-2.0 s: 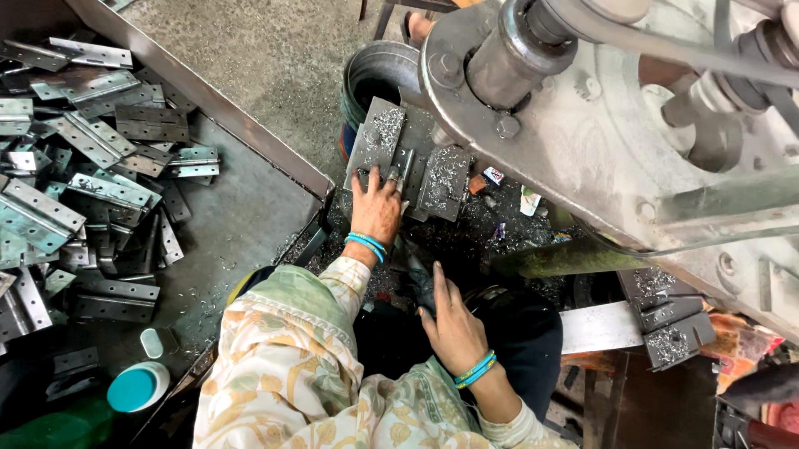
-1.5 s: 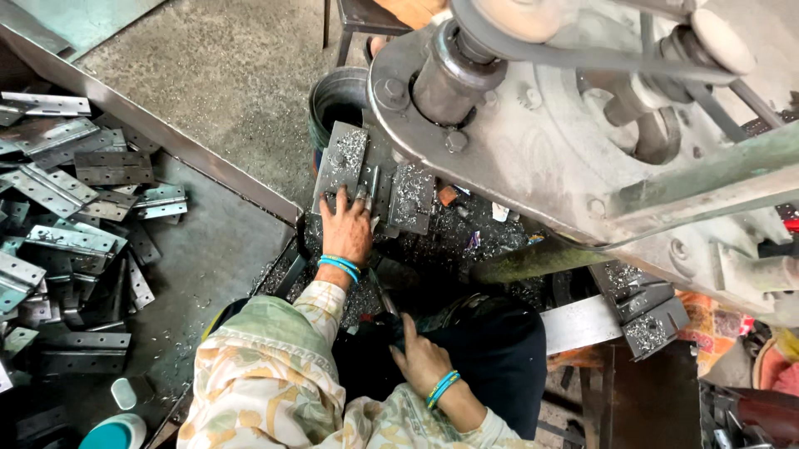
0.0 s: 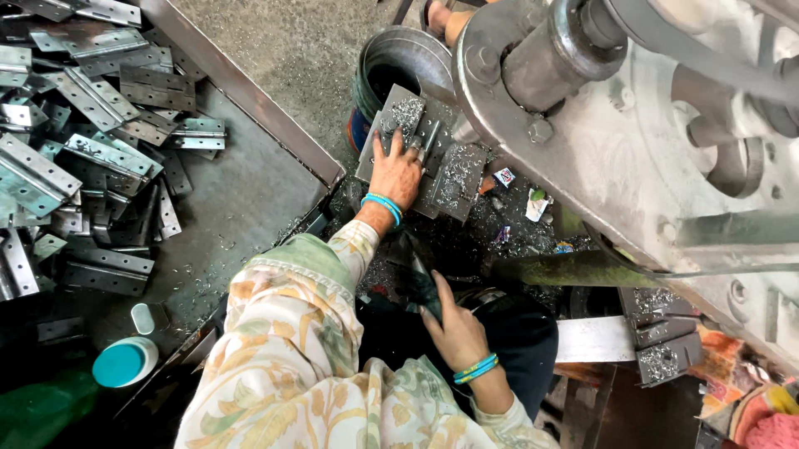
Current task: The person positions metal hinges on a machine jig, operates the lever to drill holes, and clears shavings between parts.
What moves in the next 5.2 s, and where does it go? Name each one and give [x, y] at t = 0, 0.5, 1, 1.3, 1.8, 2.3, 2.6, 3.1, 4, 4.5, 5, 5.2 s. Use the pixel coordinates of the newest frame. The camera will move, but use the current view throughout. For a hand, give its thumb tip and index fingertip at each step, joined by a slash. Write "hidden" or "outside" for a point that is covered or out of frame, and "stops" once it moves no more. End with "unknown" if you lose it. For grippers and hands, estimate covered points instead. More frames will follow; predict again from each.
metal lever with dark wrapped grip: [424, 287] [419, 287] [403, 306] [430, 283] [430, 286] [423, 281] [424, 279] [422, 288] [420, 286] [422, 289] [419, 282] [410, 280]
steel hinge with holes: [198, 133] [198, 133] [198, 133] [198, 133] [193, 132] [260, 158] [263, 144] [427, 200] [418, 161] [422, 166] [424, 163] [422, 159]
left hand: [415, 169]/[418, 152] [419, 170]/[417, 146] [419, 170]/[417, 153] [341, 112]/[329, 86] [226, 144]/[221, 134] [251, 164]/[255, 153] [248, 143]/[255, 118] [415, 220]/[444, 206] [397, 212]/[398, 191] [398, 217]/[398, 193] [397, 214]/[400, 190] [397, 203]/[406, 180]
right hand: [425, 314]/[441, 274] [417, 313]/[431, 270] [399, 337]/[414, 294] [428, 300]/[439, 266] [431, 304]/[439, 267] [429, 306]/[439, 269] [427, 300]/[436, 264] [421, 306]/[431, 271] [420, 309]/[435, 269] [426, 311]/[439, 270] [419, 309]/[432, 269] [413, 304]/[423, 262]

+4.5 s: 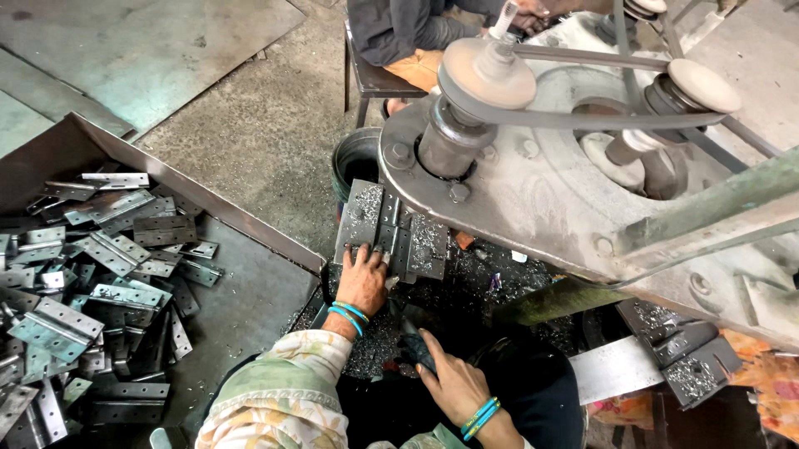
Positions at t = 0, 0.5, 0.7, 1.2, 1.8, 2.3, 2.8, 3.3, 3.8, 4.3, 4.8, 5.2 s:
metal lever with dark wrapped grip: [416, 348] [413, 342] [407, 342] [408, 356] [411, 338] [413, 330] [410, 349] [411, 352] [403, 354] [399, 365] [391, 338] [384, 337]
steel hinge with holes: [393, 237] [394, 234] [392, 231] [392, 220] [389, 219] [387, 216] [388, 216] [391, 207] [388, 215] [383, 217] [375, 225] [375, 225]
left hand: [385, 286]/[381, 264] [384, 283]/[383, 261] [382, 273]/[386, 252] [386, 266]/[386, 252] [390, 265]/[385, 254] [394, 260]/[386, 253] [391, 267]/[387, 259] [391, 246]/[388, 237] [389, 249]/[386, 238] [386, 245]/[382, 228] [365, 245]/[367, 230] [366, 239]/[368, 221]
right hand: [420, 368]/[427, 326] [417, 368]/[421, 327] [412, 365]/[414, 322] [405, 377]/[418, 337] [409, 356]/[419, 324] [411, 343]/[419, 316] [406, 371]/[413, 331] [406, 369]/[412, 326] [399, 376]/[404, 332] [395, 386]/[397, 349] [395, 375]/[394, 333] [382, 366]/[384, 332]

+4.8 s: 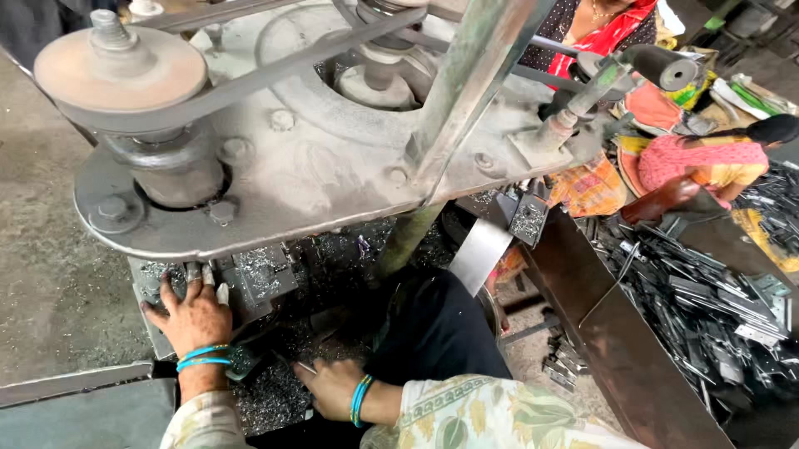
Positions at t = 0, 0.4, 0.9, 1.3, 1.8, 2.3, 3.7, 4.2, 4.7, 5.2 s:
metal lever with dark wrapped grip: [297, 369] [291, 370] [286, 366] [290, 364] [294, 369] [283, 362] [301, 352] [304, 351] [319, 371] [326, 382]
steel hinge with holes: [207, 272] [204, 273] [207, 274] [212, 272] [208, 273] [211, 269] [227, 260] stops
left hand: [214, 297]/[207, 279] [210, 290]/[201, 270] [207, 292]/[193, 278] [211, 296]/[198, 272] [215, 293]/[200, 272] [219, 294]/[205, 270] [232, 290]/[226, 267] [233, 284]/[226, 260] stops
right hand: [320, 400]/[297, 362] [305, 398]/[290, 365] [296, 389]/[283, 364] [302, 394]/[287, 361] [315, 401]/[289, 360] [304, 394]/[284, 357] [310, 387]/[296, 344] [310, 384]/[298, 341] [335, 395]/[311, 358] [326, 396]/[308, 360]

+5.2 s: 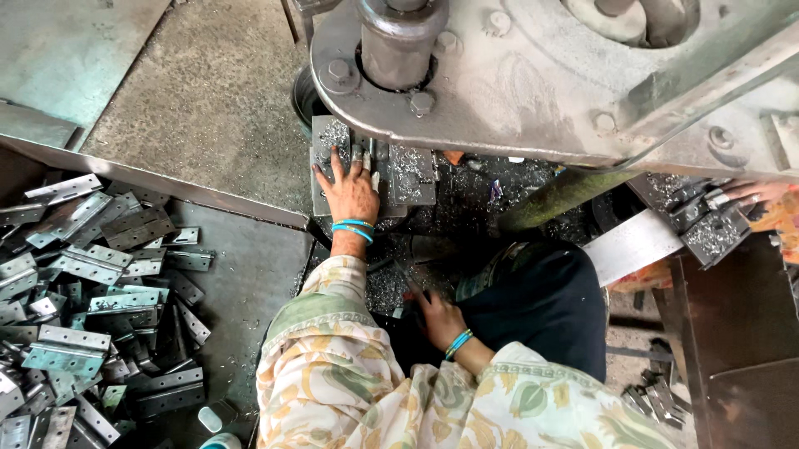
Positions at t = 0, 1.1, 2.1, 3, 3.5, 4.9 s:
metal lever with dark wrapped grip: [418, 303] [390, 262] [396, 265] [417, 288] [436, 295] [419, 302]
steel hinge with holes: [371, 162] [347, 216] [335, 210] [349, 199] [404, 212] [370, 174]
left hand: [363, 184]/[363, 163] [349, 234]/[348, 218] [333, 225]/[336, 204] [345, 214]/[345, 200] [386, 209]/[379, 201] [377, 202]/[372, 197]
right hand: [415, 314]/[409, 277] [400, 299]/[393, 262] [401, 317]/[388, 278] [422, 334]/[410, 296] [438, 241]/[442, 211] [416, 320]/[409, 278]

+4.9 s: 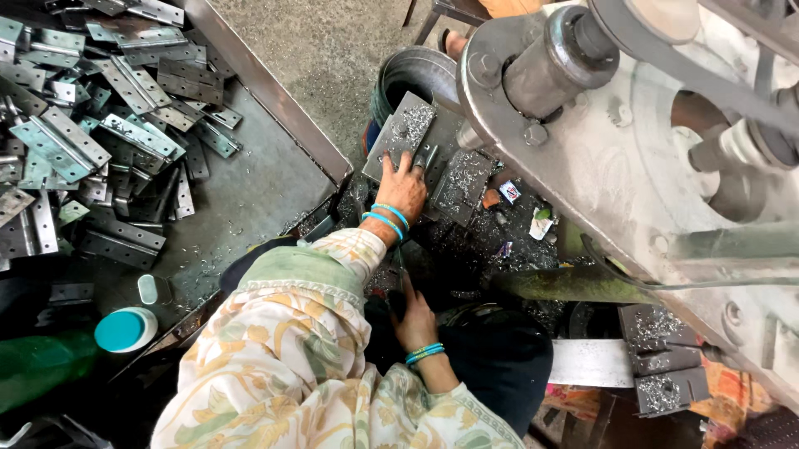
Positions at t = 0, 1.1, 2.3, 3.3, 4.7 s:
metal lever with dark wrapped grip: [402, 297] [423, 280] [412, 264] hidden hidden
left hand: [417, 191]/[414, 185] [424, 199]/[421, 195] [332, 104]/[347, 98] [354, 118]/[358, 104] [370, 169]/[361, 153]
right hand: [391, 311]/[406, 271] [413, 298]/[425, 272] [405, 272]/[412, 239] [375, 175]/[378, 165] [370, 199]/[338, 169]

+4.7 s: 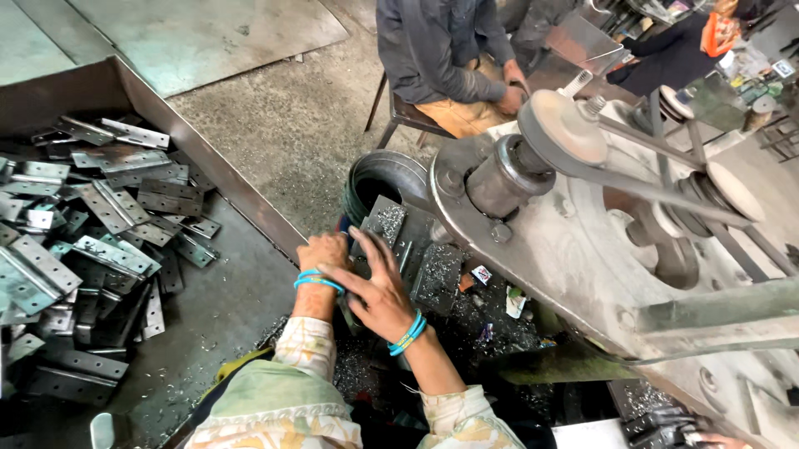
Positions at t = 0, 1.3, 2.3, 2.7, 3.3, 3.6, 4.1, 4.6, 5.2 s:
left hand: [348, 258]/[339, 243] [347, 249]/[343, 232] [345, 252]/[342, 233] [350, 262]/[348, 244] [344, 254]/[342, 247] [344, 256]/[342, 246] [347, 266]/[343, 247] [353, 256]/[350, 243] [385, 236]/[378, 205]
right hand: [352, 291]/[324, 266] [358, 299]/[333, 266] [349, 306]/[329, 265] [347, 308]/[331, 263] [342, 298]/[331, 261] [340, 298]/[328, 261] [341, 296]/[326, 262] [339, 295]/[332, 262] [396, 406]/[400, 351]

